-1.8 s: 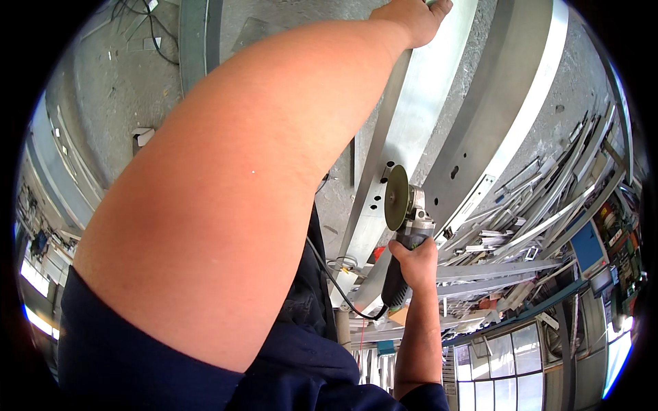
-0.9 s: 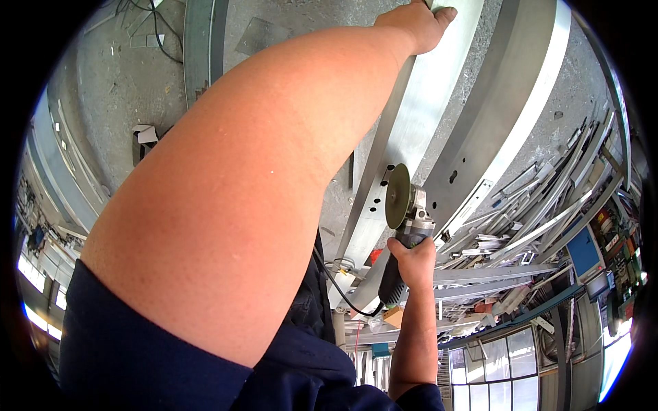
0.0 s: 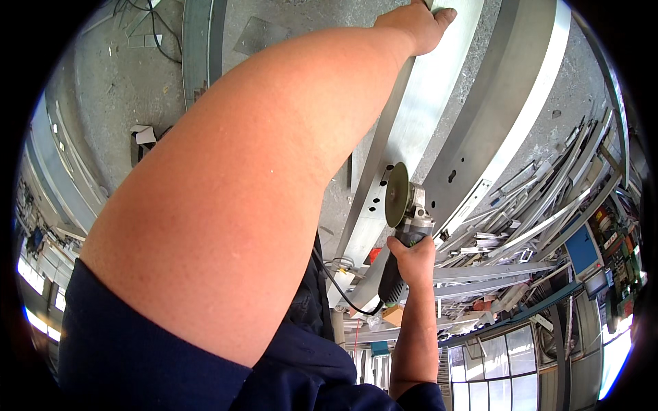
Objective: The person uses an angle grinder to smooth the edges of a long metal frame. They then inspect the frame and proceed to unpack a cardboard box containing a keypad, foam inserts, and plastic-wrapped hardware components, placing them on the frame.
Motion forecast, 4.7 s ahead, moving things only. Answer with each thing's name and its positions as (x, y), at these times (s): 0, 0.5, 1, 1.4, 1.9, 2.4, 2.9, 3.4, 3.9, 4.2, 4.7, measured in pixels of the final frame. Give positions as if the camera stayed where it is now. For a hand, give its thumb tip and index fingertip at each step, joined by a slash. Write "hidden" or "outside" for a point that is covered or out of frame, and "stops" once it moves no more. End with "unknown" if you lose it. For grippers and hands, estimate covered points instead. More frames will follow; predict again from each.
angle grinder: (408, 232) (407, 233) (406, 234) (406, 235) (406, 234) (411, 255) (395, 260) (392, 258) (389, 253) stops
right hand: (393, 238)/(403, 237) (392, 238)/(402, 238) (391, 239)/(401, 238) (391, 239)/(400, 238) (391, 239)/(403, 236) (397, 259)/(403, 255) (382, 267)/(390, 263) (379, 264)/(391, 260) (378, 260)/(390, 256) stops

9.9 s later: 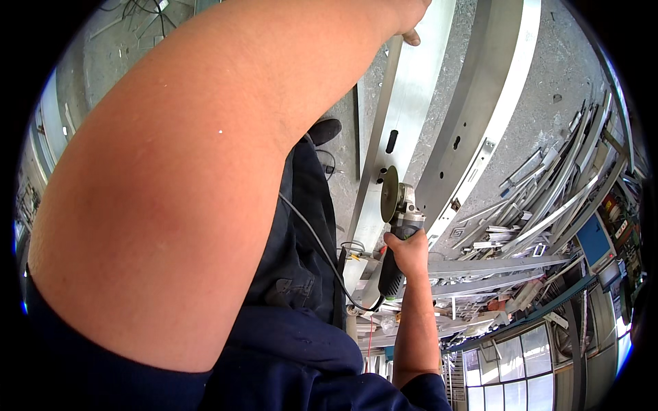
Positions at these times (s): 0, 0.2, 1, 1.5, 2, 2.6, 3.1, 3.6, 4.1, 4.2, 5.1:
angle grinder: (402, 230) (402, 229) (401, 230) (400, 231) (400, 229) (430, 261) (393, 186) (327, 131) (317, 8) outside outside
right hand: (388, 236)/(402, 231) (388, 235)/(403, 230) (389, 234)/(400, 232) (389, 235)/(399, 233) (387, 235)/(404, 229) (414, 253)/(416, 244) (369, 157)/(369, 156) (328, 123)/(326, 129) (345, 67)/(367, 68) (388, 46)/(431, 48) (396, 70)/(456, 63)

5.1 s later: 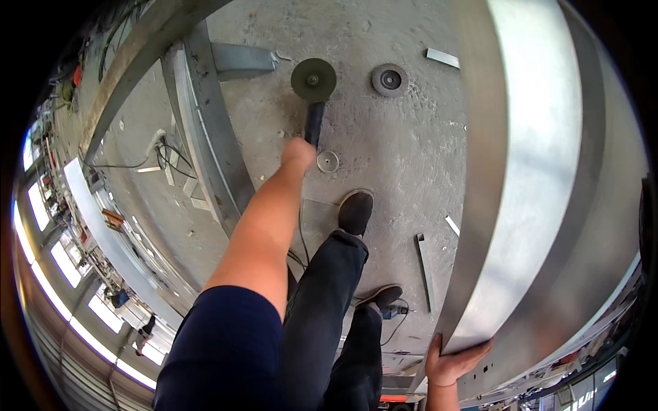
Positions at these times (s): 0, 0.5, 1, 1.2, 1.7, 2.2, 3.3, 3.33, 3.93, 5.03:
angle grinder: (314, 113) (303, 126) stops
long metal tube with two slots: (463, 334) (463, 334) (463, 334) (463, 334) (452, 328) (446, 320) (437, 336) (437, 336) (439, 340) (437, 352)
metal snips with yellow grip: (417, 390) (417, 390) (417, 390) (417, 390) (422, 389) (408, 398) (386, 394) (386, 394) (396, 391) (397, 394)
left hand: (312, 150)/(305, 150) (372, 348)/(364, 341) (368, 304)/(369, 292) (366, 317)/(372, 305) (414, 370)/(457, 379) (424, 354)/(458, 361) (422, 355)/(450, 375) (422, 355)/(450, 375) (424, 355)/(452, 372) (426, 359)/(454, 375)
right hand: (440, 337)/(493, 336) (439, 324)/(494, 317) outside (357, 406)/(373, 408) (412, 394)/(416, 401) (406, 403)/(408, 395) (392, 400)/(384, 397) (392, 400)/(384, 397) (403, 398)/(396, 393) (405, 398)/(400, 394)

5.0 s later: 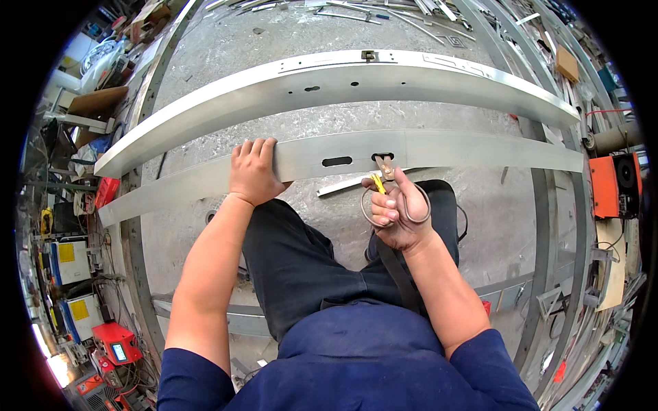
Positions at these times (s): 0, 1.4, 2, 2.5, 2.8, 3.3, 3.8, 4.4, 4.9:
metal snips with yellow grip: (390, 186) (388, 191) (415, 203) (364, 220) (358, 211) (382, 219) (382, 219) hidden hidden
right hand: (397, 170)/(363, 184) (397, 171)/(358, 191) (419, 206)/(388, 221) (370, 231)/(372, 226) (370, 227)/(367, 222) (407, 240)/(411, 220) (427, 262)/(435, 244) (452, 298)/(463, 291) (458, 295)/(469, 289)

